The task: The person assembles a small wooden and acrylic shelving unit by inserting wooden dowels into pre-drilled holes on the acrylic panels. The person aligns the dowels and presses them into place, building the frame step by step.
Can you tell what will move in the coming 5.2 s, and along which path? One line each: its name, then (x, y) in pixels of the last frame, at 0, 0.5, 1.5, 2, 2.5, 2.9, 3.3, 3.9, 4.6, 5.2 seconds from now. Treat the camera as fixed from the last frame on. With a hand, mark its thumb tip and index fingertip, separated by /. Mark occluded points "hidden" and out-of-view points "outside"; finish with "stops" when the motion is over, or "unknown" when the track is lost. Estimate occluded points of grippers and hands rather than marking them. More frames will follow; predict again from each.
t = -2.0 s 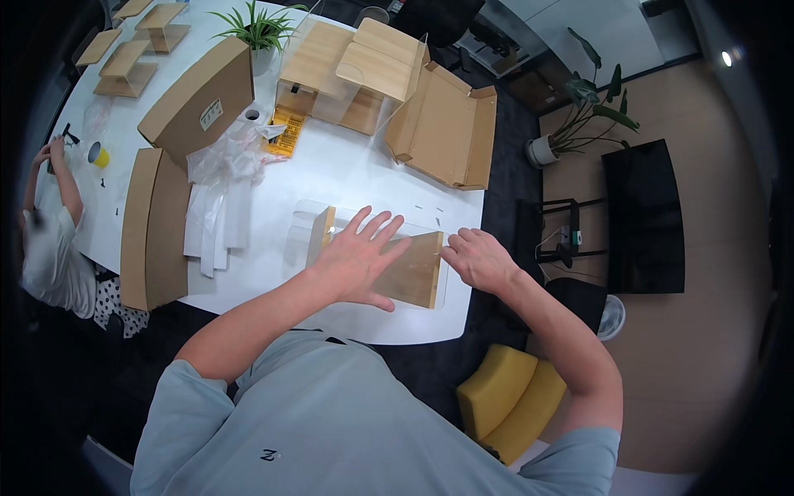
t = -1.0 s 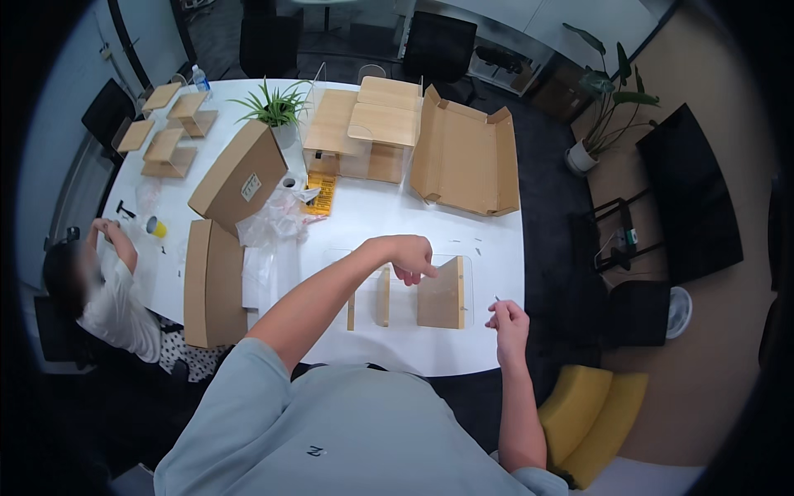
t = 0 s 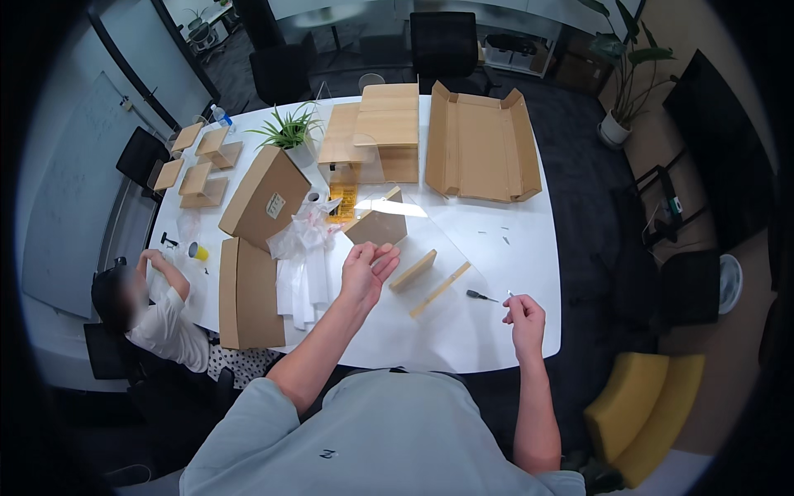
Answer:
small metal screw: (510, 294) (502, 290) (483, 279) (463, 273) stops
left hand: (368, 242)/(374, 247) (383, 262)/(388, 267) (423, 300)/(430, 293) (433, 297)/(440, 293) (434, 299)/(440, 296) (433, 301)/(438, 298) (436, 303)/(440, 298) (433, 302)/(438, 298) (446, 308)/(446, 289) (444, 307)/(444, 288)
right hand: (511, 297)/(503, 306) (479, 298)/(472, 311) (491, 283)/(493, 286) (477, 277)/(479, 276) (474, 273)/(478, 272) (477, 273)/(478, 271) (477, 277)/(483, 273) (476, 271)/(478, 268) stops

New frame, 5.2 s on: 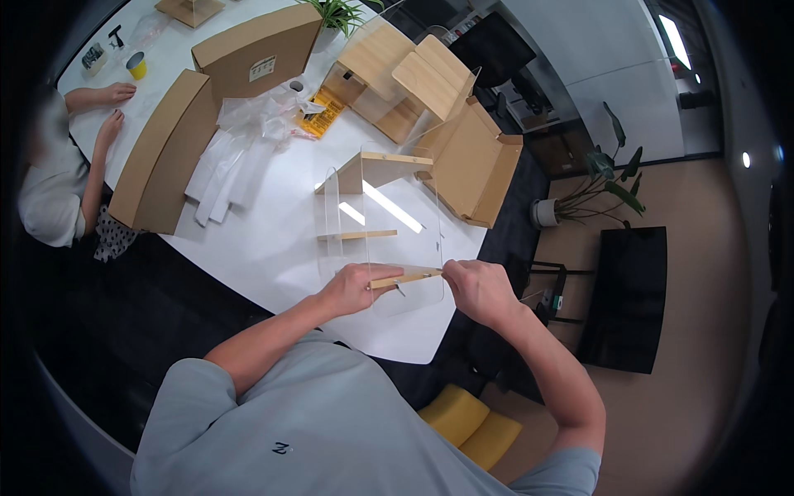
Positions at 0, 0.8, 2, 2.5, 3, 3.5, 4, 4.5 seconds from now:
left hand: (390, 289)/(402, 271) (323, 287)/(354, 240) (326, 269)/(339, 240) (376, 288)/(389, 272) stops

